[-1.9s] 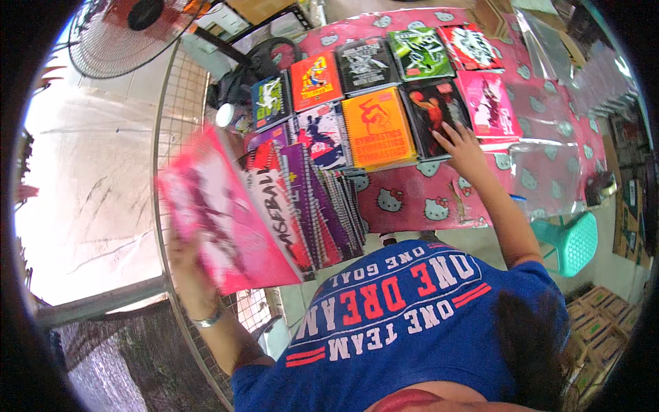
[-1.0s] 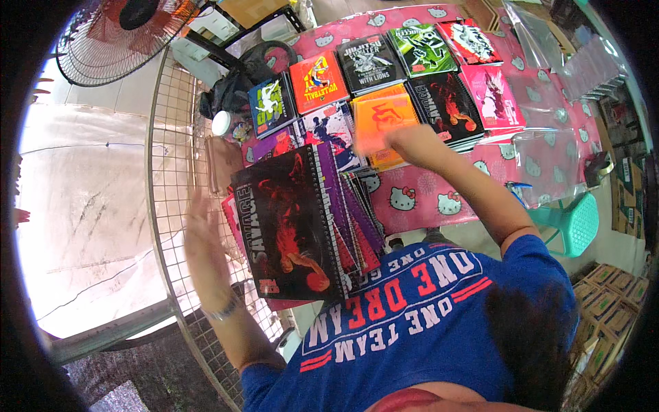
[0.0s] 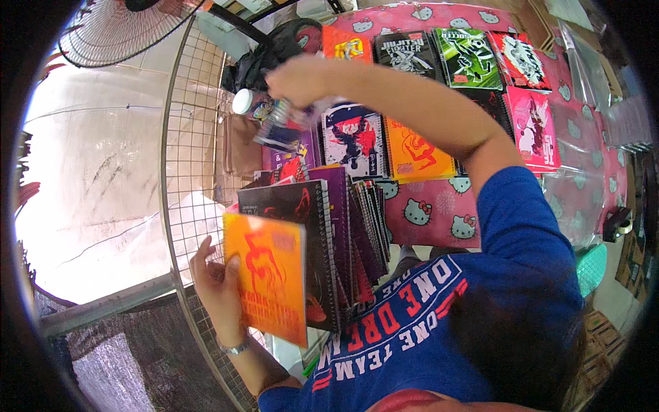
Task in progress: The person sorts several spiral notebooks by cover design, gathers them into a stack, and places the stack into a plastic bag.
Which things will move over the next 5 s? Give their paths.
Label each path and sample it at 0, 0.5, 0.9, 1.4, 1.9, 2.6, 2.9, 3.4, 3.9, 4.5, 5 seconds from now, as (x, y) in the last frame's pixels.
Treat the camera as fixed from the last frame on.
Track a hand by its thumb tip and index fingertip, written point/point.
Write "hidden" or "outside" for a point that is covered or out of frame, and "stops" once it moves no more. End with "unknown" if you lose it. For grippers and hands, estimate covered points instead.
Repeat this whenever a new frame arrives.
orange gymnastics notebook: (268, 276) (297, 323) stops
white and navy karate notebook: (288, 122) (284, 264) (295, 255) stops
purple Track & Field notebook: (288, 162) (288, 162) (244, 161) (231, 310) (287, 257) (273, 250) (275, 254) (268, 258) (265, 248) stops
blue and green badminton notebook: (297, 89) (297, 89) (297, 89) (297, 89) (297, 89) (297, 89) (297, 89) (297, 89) (297, 89) (299, 84) (239, 139)
left hand: (235, 259)/(212, 239) (257, 194)/(249, 187) (244, 171)/(235, 166) (213, 267)/(209, 256) (235, 266)/(226, 245) (223, 260)/(224, 246) (206, 274)/(218, 251) (228, 266)/(222, 246) (236, 261)/(229, 241) (222, 194)/(234, 187) (232, 153)/(232, 150)
right hand: (294, 115)/(282, 99) (296, 243)/(284, 210) (316, 235)/(312, 173) (367, 149)/(368, 114) (353, 234)/(344, 169) (558, 122)/(569, 117) (549, 141)/(558, 140) (560, 140)/(571, 131) (533, 132)/(546, 118) (312, 98)/(307, 94) (241, 147)/(240, 141)

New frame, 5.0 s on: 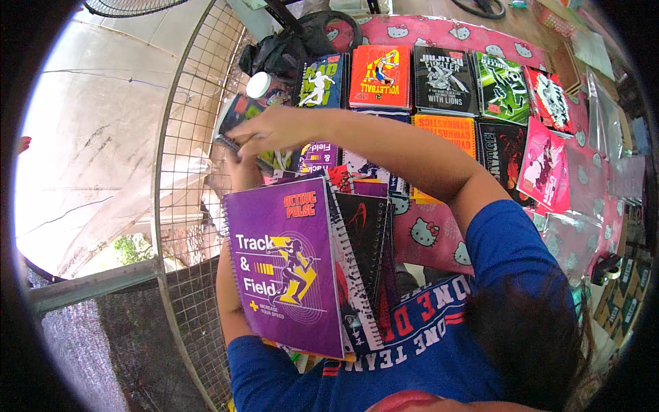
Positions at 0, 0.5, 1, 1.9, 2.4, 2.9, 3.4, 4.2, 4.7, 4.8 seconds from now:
pink tennis notebook: (546, 167) (546, 167) (546, 167) (546, 167) (546, 167) (546, 167) (546, 167) (540, 164) (539, 119) (372, 397)
blue and green badminton notebook: (252, 129) (102, 284) (287, 309) (312, 338) (312, 338) (312, 338) (312, 338) (312, 338) (312, 338) hidden
orange-red volleyball notebook: (380, 76) (377, 76) (219, 189) (339, 271) (339, 271) (339, 271) (339, 271) (339, 271) hidden hidden
dark gray jiujitsu notebook: (445, 80) (445, 80) (445, 80) (454, 76) (216, 255) (266, 229) hidden hidden hidden hidden
green soccer notebook: (502, 88) (502, 88) (502, 88) (502, 88) (503, 86) (509, 47) (237, 220) (361, 323) stops
red and white baseball notebook: (551, 100) (551, 100) (551, 100) (551, 100) (551, 100) (551, 100) (551, 100) (163, 125) (241, 225) (255, 265)
left hand: (240, 143)/(239, 140) (98, 256)/(106, 215) (227, 253)/(205, 221) (281, 71)/(296, 66) (184, 251)/(151, 203) (199, 252)/(203, 218) (235, 249)/(195, 206) (125, 208)/(102, 142) (193, 257)/(195, 217) (141, 255)/(179, 209)
right hand: (255, 139)/(252, 132) (394, 101)/(381, 88) (350, 278)/(317, 257) (408, 70)/(414, 65) (500, 112)/(490, 83) (501, 53)/(502, 46) (488, 76)/(490, 60) (553, 155)/(574, 145) (553, 93)/(558, 55) (417, 107)/(406, 61)

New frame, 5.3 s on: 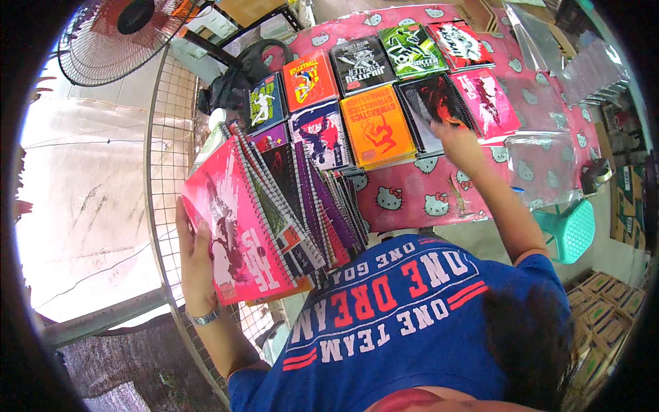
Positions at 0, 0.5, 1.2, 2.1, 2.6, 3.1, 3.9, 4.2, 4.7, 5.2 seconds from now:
pink tennis notebook: (235, 225) (250, 247) (250, 247) hidden hidden hidden hidden hidden hidden hidden
black Savage basketball notebook: (437, 111) (199, 89) (172, 345) hidden hidden hidden hidden hidden hidden hidden
orange gymnastics notebook: (378, 126) (378, 126) (93, 334) (187, 223) (215, 240) (217, 247) hidden hidden (239, 230) (209, 191)
white and navy karate notebook: (320, 137) (320, 137) (320, 137) (320, 137) (316, 127) (133, 238) (224, 257) (222, 259) (249, 309) hidden
purple Track & Field notebook: (268, 139) (268, 139) (268, 139) (268, 139) (268, 139) (268, 139) (240, 73) hidden (211, 214) (188, 295)
stack of assorted spiral notebooks: hidden hidden hidden hidden hidden hidden hidden hidden (231, 212) (209, 238)
left hand: (203, 221)/(186, 197) (87, 168)/(77, 137) (102, 268)/(110, 217) (165, 249)/(169, 215) (173, 251)/(178, 225) (119, 276)/(139, 234) (204, 260)/(178, 239) (173, 264)/(170, 244) (180, 256)/(198, 238) (167, 239)/(179, 221)

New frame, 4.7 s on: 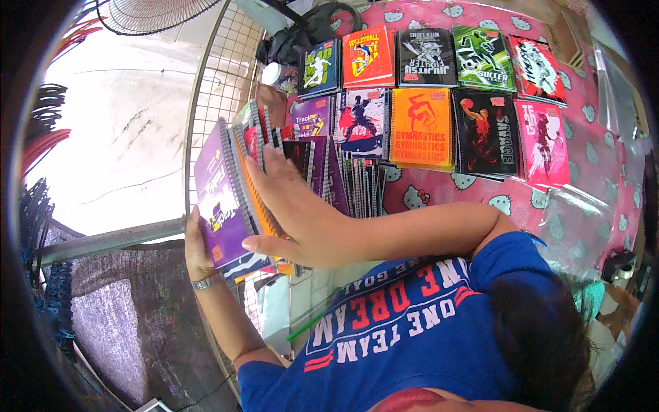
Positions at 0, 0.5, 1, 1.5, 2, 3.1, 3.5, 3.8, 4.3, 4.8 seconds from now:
purple Track & Field notebook: hidden hidden (245, 194) (154, 199) (263, 218) hidden hidden hidden hidden hidden
blue and green badminton notebook: hidden (269, 230) (223, 248) (193, 268) (231, 255) hidden hidden hidden hidden hidden
orange gymnastics notebook: (257, 196) (240, 153) (195, 147) hidden hidden hidden hidden hidden hidden hidden
purple Track & Field notebook: (220, 196) (192, 241) (149, 287) hidden hidden hidden hidden hidden hidden hidden
stack of assorted spiral notebooks: (247, 185) (226, 200) (179, 203) (172, 229) (183, 230) (590, 228) (571, 234) (566, 233) (570, 226) (583, 198)
left hand: (199, 208)/(220, 193) (193, 189)/(208, 173) (158, 196)/(169, 172) (170, 241)/(169, 208) (171, 274)/(171, 229) (567, 237)/(578, 207) (559, 234)/(569, 207) (558, 232)/(563, 208) (553, 224)/(558, 204) (576, 180)/(567, 160)
right hand: (242, 249)/(244, 161) (170, 183)/(199, 146) (142, 220)/(131, 182) (121, 218)/(129, 163) (266, 184)/(226, 147) (579, 259)/(604, 243) (569, 251)/(591, 233) (571, 246)/(589, 227) (580, 244)/(601, 214) (599, 201)/(592, 207)

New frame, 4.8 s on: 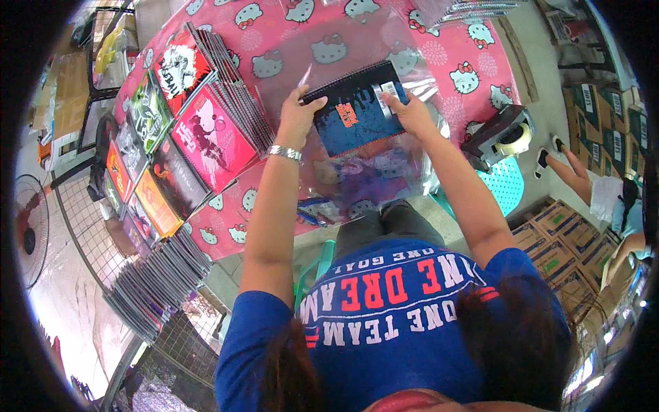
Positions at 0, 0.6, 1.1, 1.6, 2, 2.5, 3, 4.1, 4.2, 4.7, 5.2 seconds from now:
clear plastic bag: (371, 154) (371, 154) (365, 146) (366, 147) (363, 144) (365, 139) (364, 120) (358, 100) (359, 101) (358, 105) (367, 112)
left hand: (322, 102)/(307, 86) (325, 109)/(320, 101) (307, 205)/(298, 193) (296, 214)/(292, 205) (307, 205)/(301, 192) (312, 183)/(312, 177) (380, 163)/(373, 135) (377, 157)/(375, 133) (375, 152)/(375, 132) (349, 113)/(347, 92) (347, 109)/(339, 103)
right hand: (383, 94)/(394, 99) (410, 89)/(399, 98) (359, 201)/(357, 192) (350, 200)/(347, 196) (342, 175)/(338, 166) (445, 144)/(443, 138) (414, 64)/(413, 61) (346, 38)/(344, 35) (353, 43)/(351, 38) (374, 113)/(370, 104) (372, 120)/(358, 103)

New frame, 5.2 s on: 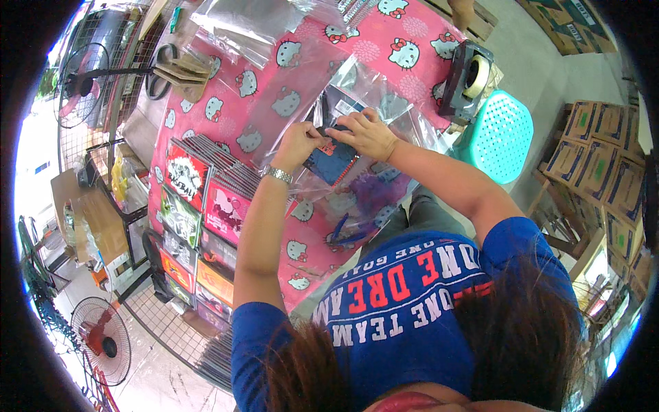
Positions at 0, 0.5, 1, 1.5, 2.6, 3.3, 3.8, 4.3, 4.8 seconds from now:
stack of assorted spiral notebooks: (338, 139) (334, 136) (329, 137) (326, 132) (327, 131) (336, 132) (336, 132) (346, 163) (357, 190)
clear plastic bag: (345, 134) (341, 134) (330, 130) (326, 129) (332, 131) (336, 132) (335, 135) (348, 162) (355, 190)
left hand: (325, 142)/(317, 140) (322, 136)/(315, 133) (270, 115)/(266, 108) (337, 149)/(319, 125) (333, 148)/(319, 131) (363, 158)/(340, 137) (368, 158)/(336, 143) (380, 202)/(350, 197) (349, 208)/(316, 193)
right hand: (350, 139)/(330, 133) (348, 139)/(325, 131) (347, 141)/(338, 136) (341, 125)/(328, 120) (466, 111)/(464, 113) (343, 141)/(345, 131) (336, 112)/(317, 92) (327, 95)/(319, 126) (371, 140)/(363, 157)

